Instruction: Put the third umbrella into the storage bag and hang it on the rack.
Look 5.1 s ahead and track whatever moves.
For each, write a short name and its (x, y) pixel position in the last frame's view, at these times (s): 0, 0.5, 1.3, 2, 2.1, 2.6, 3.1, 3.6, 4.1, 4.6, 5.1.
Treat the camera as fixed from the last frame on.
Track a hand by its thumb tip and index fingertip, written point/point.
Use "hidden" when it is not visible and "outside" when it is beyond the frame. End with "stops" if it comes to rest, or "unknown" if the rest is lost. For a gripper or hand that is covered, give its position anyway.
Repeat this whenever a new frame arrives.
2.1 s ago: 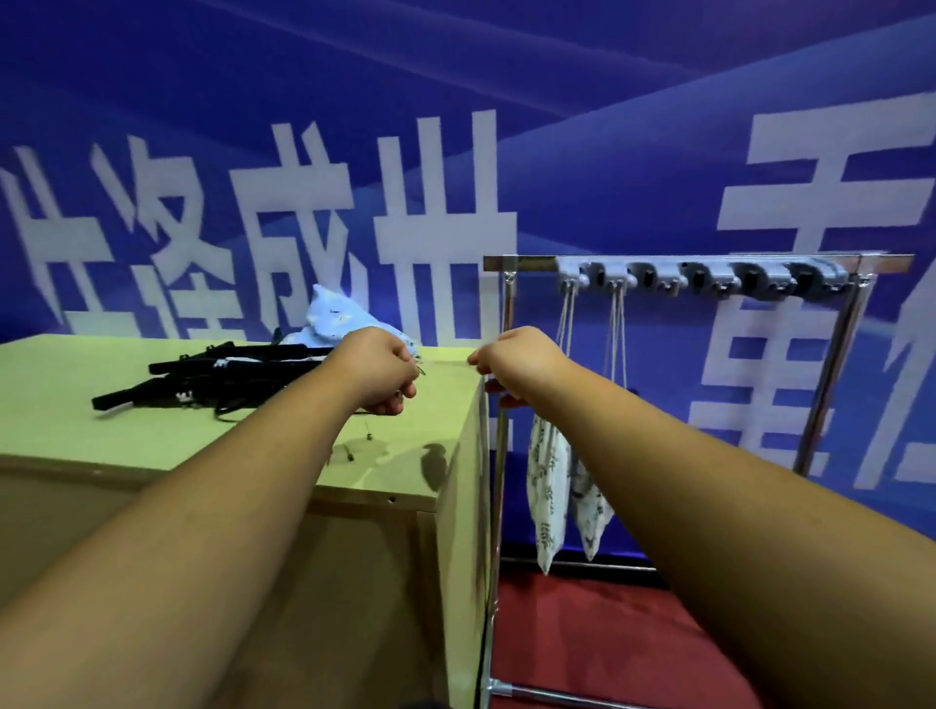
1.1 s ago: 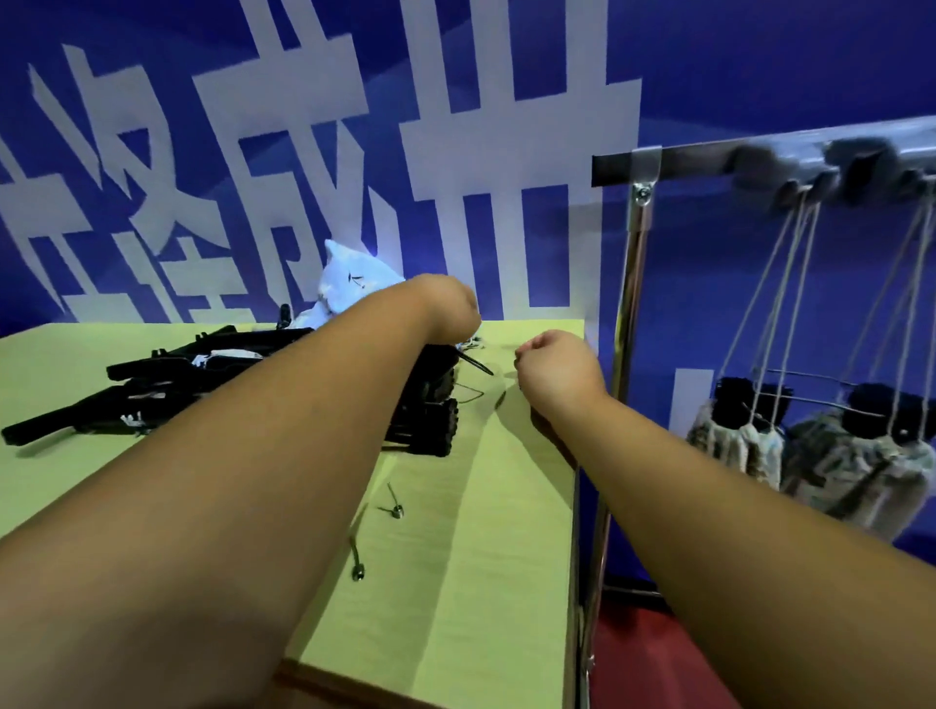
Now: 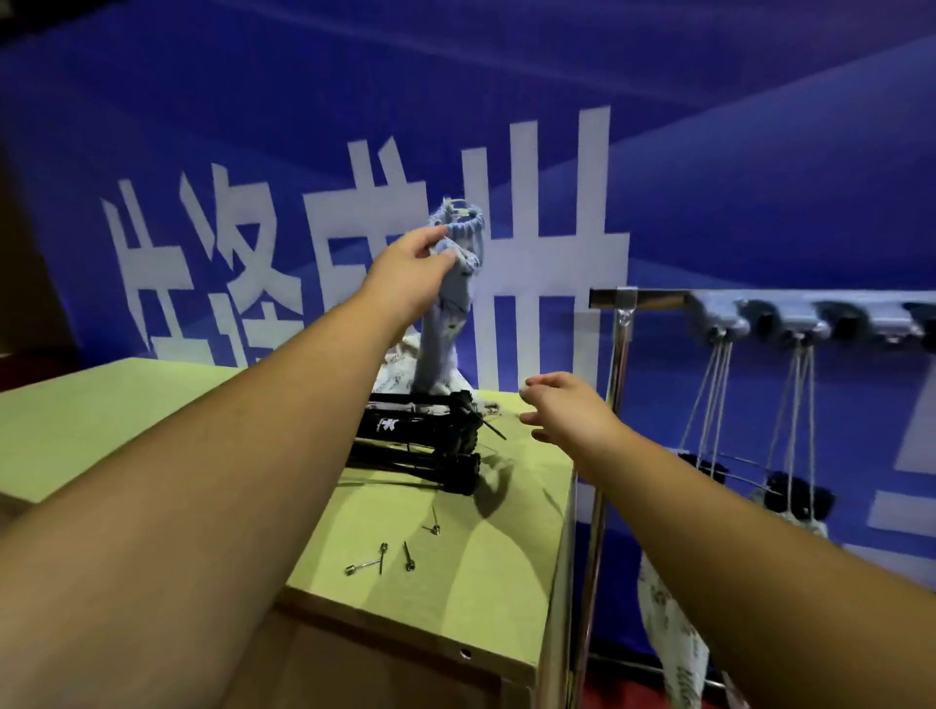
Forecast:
light blue floral drawstring bag: (448, 300) (552, 502) outside outside outside outside outside outside outside outside outside
left hand: (452, 247)/(449, 225) (522, 271)/(572, 246) (710, 518)/(734, 371) (765, 582)/(740, 451) (759, 560)/(770, 527) (671, 520)/(604, 542) (623, 636)/(657, 668) outside (336, 681)/(349, 696) (357, 672)/outside (394, 691)/outside
right hand: (527, 392)/(526, 389) (616, 183)/(596, 253) (807, 352)/(776, 304) (758, 440)/(731, 395) (740, 445)/(723, 402) (769, 469)/(792, 460) (761, 677)/(768, 694) outside (440, 614)/(486, 644) (386, 566)/(432, 570) (413, 549)/(434, 553)

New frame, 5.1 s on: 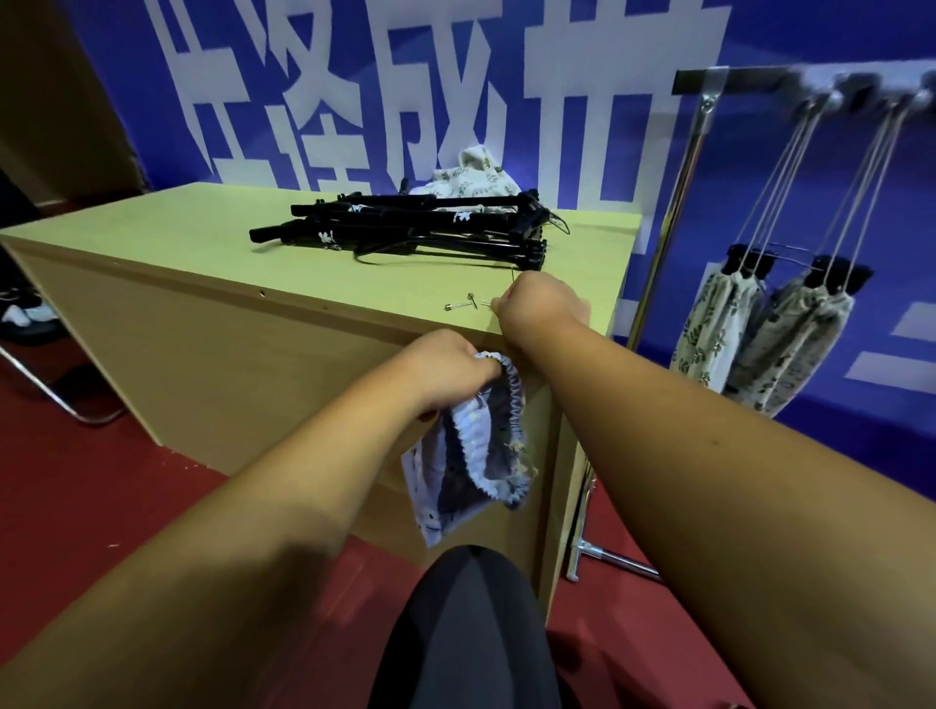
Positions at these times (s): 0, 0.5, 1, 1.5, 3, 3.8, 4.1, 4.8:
light blue floral drawstring bag: (465, 450) (515, 485) (675, 534) (733, 587) (721, 656) (721, 656) hidden hidden
small metal safety pin: (493, 306) (592, 300) hidden hidden hidden hidden hidden hidden
left hand: (494, 364)/(479, 383) (532, 370)/(526, 389) (666, 379)/(649, 401) (695, 465)/(673, 485) (715, 421)/(700, 437) (452, 218)/(468, 233) (419, 242)/(433, 248) (415, 226)/(416, 244)
right hand: (496, 296)/(511, 305) (605, 306)/(590, 324) (686, 405)/(699, 431) (746, 501)/(751, 514) (723, 360)/(710, 372) (551, 218)/(538, 234) (491, 210)/(480, 211) (465, 224)/(470, 210)

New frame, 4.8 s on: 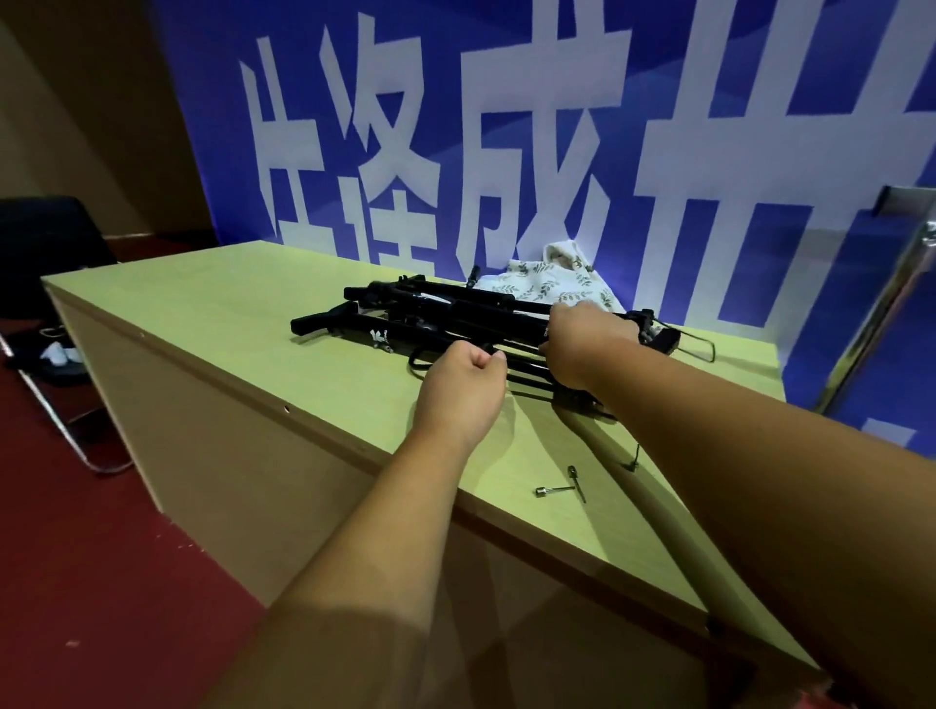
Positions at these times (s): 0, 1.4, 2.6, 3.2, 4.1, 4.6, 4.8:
black umbrella-like hand pump with hose: (497, 314) (822, 155) (824, 231) (915, 204) outside outside outside
left hand: (496, 348)/(493, 371) (620, 339)/(606, 326) (612, 252)/(611, 269) (624, 254)/(623, 261) outside outside outside
right hand: (556, 345)/(564, 328) (865, 226)/(878, 280) (838, 260)/(800, 322) outside/(903, 331) outside outside outside

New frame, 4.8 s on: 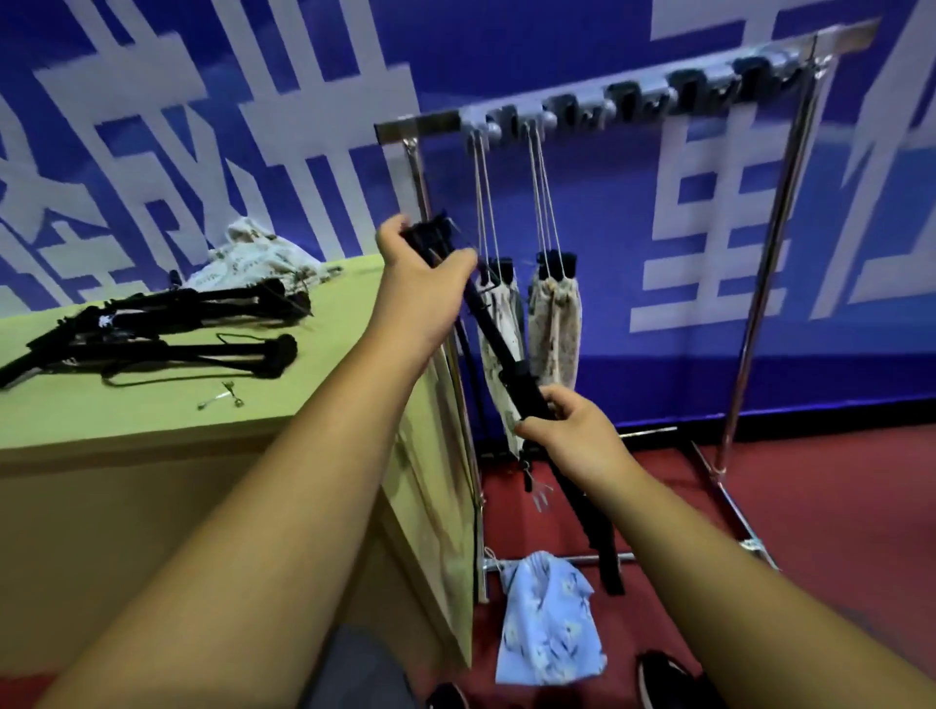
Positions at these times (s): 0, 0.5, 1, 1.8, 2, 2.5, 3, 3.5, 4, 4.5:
black umbrella-like hand pump with hose: (526, 398) (525, 428) (538, 451) (545, 458) (544, 443) (543, 426) (550, 416) (551, 415) (563, 411) (585, 457)
left hand: (466, 248)/(411, 219) (493, 322)/(462, 298) (522, 408)/(502, 388) (506, 388)/(509, 362) (514, 406)/(510, 384) (522, 521)/(513, 509) (514, 518)/(510, 509) (542, 527)/(544, 501) (537, 519)/(533, 499) (529, 528)/(522, 503)
right hand: (516, 428)/(519, 413) (524, 469)/(520, 443) (532, 470)/(524, 446) (518, 445)/(549, 405) (524, 420)/(525, 400) (534, 387)/(536, 381) (548, 365)/(543, 374) (551, 360)/(538, 380) (573, 365)/(552, 400) (560, 455)/(551, 476)

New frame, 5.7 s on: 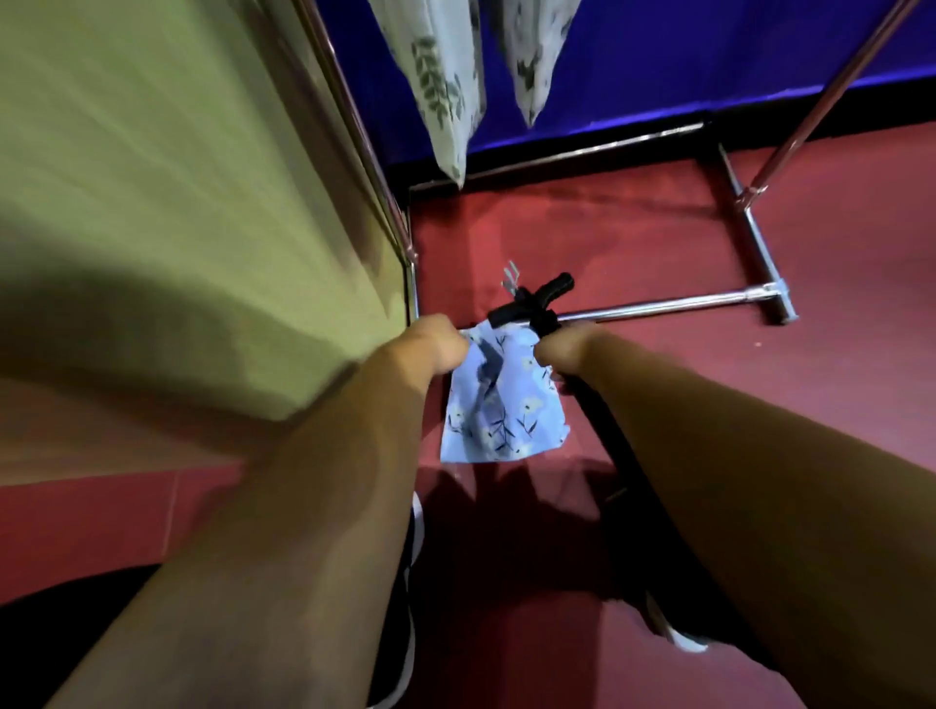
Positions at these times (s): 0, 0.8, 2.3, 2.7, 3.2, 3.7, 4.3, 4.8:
light blue floral drawstring bag: (502, 398) (513, 400) (481, 331) (463, 373) (455, 417) (474, 388) (470, 419) (459, 340)
black umbrella-like hand pump with hose: (588, 402) (564, 417) (666, 410) (668, 404) (605, 381) (595, 386) (656, 356) (707, 417)
left hand: (455, 348)/(450, 353) (504, 377)/(514, 359) (433, 198)/(427, 144) (407, 147)/(389, 142) (414, 211)/(433, 252) (444, 240)/(431, 251) (378, 220)/(391, 244) (381, 173)/(392, 189)
right hand: (548, 359)/(552, 361) (519, 334)/(526, 356) (511, 225)/(509, 220) (488, 233)/(504, 249) (437, 89)/(478, 205) (460, 59)/(508, 193) (556, 94)/(597, 105) (565, 186)/(577, 203)

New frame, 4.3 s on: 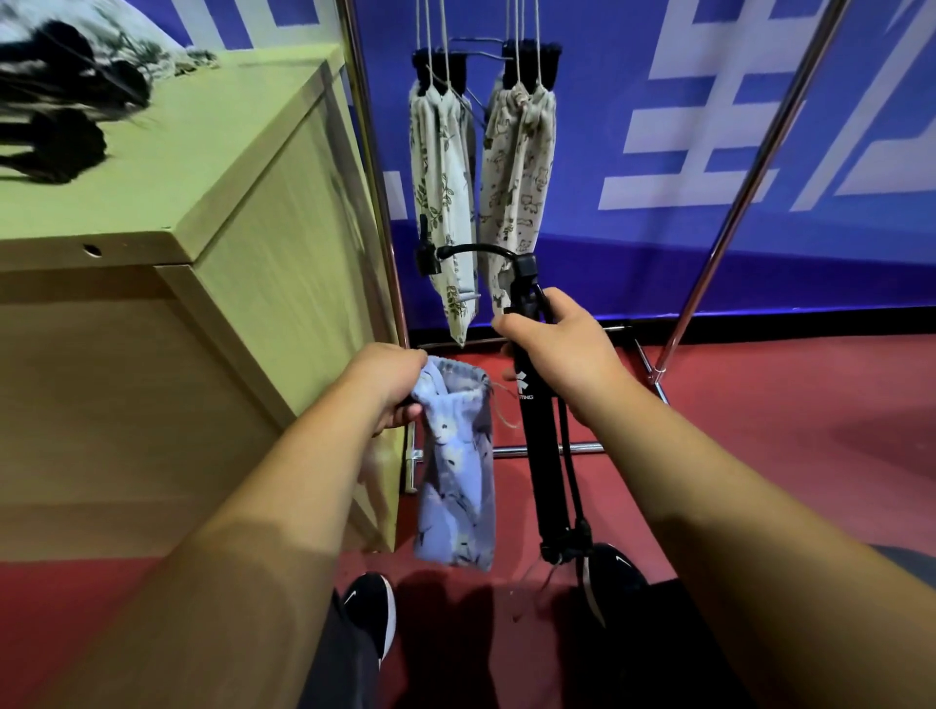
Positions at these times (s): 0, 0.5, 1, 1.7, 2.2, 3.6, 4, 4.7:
light blue floral drawstring bag: (456, 460) (454, 417) (435, 383) (426, 438) (464, 429) (499, 430) (513, 469) (506, 440)
black umbrella-like hand pump with hose: (540, 417) (565, 449) (581, 455) (571, 421) (597, 472) (544, 523) (507, 411) (514, 341)
left hand: (422, 356)/(426, 367) (427, 336)/(430, 343) (399, 327)/(417, 329) (474, 347)/(479, 362) (490, 364)/(505, 369) (516, 368)/(519, 374) (516, 422)/(512, 414) (507, 385)/(517, 358)
right hand: (499, 320)/(515, 323) (503, 348)/(510, 355) (514, 375)/(520, 378) (486, 425)/(487, 411) (515, 433)/(534, 446) (510, 434)/(509, 433) (527, 406)/(506, 405) (564, 435)/(568, 456)

